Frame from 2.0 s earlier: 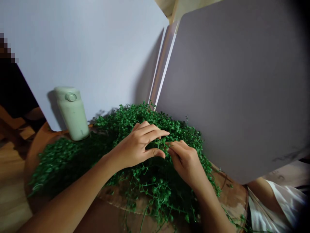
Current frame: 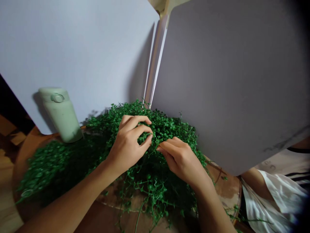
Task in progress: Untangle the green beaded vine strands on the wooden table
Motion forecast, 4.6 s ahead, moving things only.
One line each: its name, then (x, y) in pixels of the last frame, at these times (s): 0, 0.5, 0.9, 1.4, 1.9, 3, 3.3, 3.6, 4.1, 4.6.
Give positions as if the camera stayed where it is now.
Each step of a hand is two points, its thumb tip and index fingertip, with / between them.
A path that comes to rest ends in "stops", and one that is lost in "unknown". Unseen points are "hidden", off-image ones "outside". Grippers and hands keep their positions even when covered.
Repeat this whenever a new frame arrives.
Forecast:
green beaded vine strand: (156, 146) (172, 135) (167, 137) (166, 141) (159, 152) (157, 146) (156, 146) (152, 150) (153, 151) (150, 156)
left hand: (147, 129)/(149, 133) (105, 106)/(109, 102) (96, 110)/(105, 109) (111, 108)/(107, 99) (159, 156)/(162, 142) (156, 145)/(159, 134) (157, 142)/(163, 138) (155, 143)/(158, 143) (158, 151)/(154, 147) (150, 142)/(145, 149)
right hand: (160, 150)/(159, 160) (175, 133)/(169, 142) (171, 136)/(167, 147) (169, 137)/(165, 148) (158, 149)/(166, 162) (160, 144)/(166, 157) (160, 146)/(165, 159) (156, 151)/(160, 163) (156, 151)/(161, 165) (159, 156)/(160, 168)

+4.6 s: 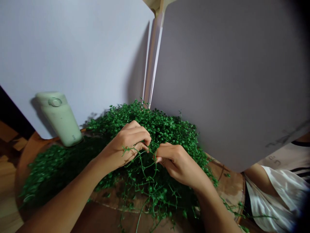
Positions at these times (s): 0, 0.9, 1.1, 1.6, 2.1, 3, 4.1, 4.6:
green beaded vine strand: (150, 156) (176, 135) (179, 137) (171, 143) (170, 152) (155, 143) (156, 147) (157, 149)
left hand: (149, 142)/(145, 149) (100, 110)/(98, 108) (95, 111)/(97, 108) (156, 145)/(157, 142) (147, 132)/(148, 129) (148, 135)/(152, 137) (153, 141)/(160, 139) (153, 144)/(159, 143)
right hand: (159, 156)/(161, 168) (177, 126)/(170, 132) (178, 127)/(174, 131) (172, 133)/(167, 141) (167, 139)/(161, 141) (156, 144)/(154, 139) (157, 146)/(160, 147) (158, 146)/(161, 146)

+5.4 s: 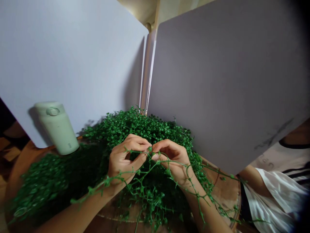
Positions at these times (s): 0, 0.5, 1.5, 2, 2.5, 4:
green beaded vine strand: (150, 156) (153, 156) (156, 162) (146, 158) (148, 158) outside
left hand: (147, 152)/(149, 154) (148, 152)/(152, 154) (155, 163)/(156, 158) (151, 157)/(147, 164) (155, 160)/(147, 168) (83, 221)/(107, 194)
right hand: (150, 158)/(154, 155) (152, 155)/(157, 153) (152, 161)/(154, 154) (150, 166)/(149, 163) (150, 162)/(153, 165) outside

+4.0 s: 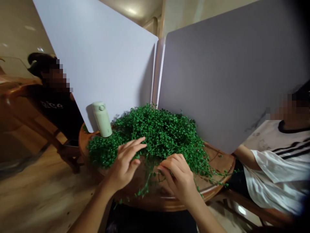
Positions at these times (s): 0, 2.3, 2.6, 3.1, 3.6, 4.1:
green beaded vine strand: (153, 173) (152, 175) (145, 189) stops
small white earbud: hidden (231, 186) (166, 170) (151, 175) (148, 172) (151, 176)
left hand: (138, 154)/(145, 148) (147, 167)/(150, 169) (150, 176)/(148, 156) (150, 174)/(152, 171) (147, 172)/(149, 168) (149, 176)/(150, 172)
right hand: (160, 166)/(160, 169) (206, 184)/(222, 166) (170, 175)/(175, 162) (156, 183)/(157, 165) (153, 188)/(152, 168) (155, 182)/(154, 171)

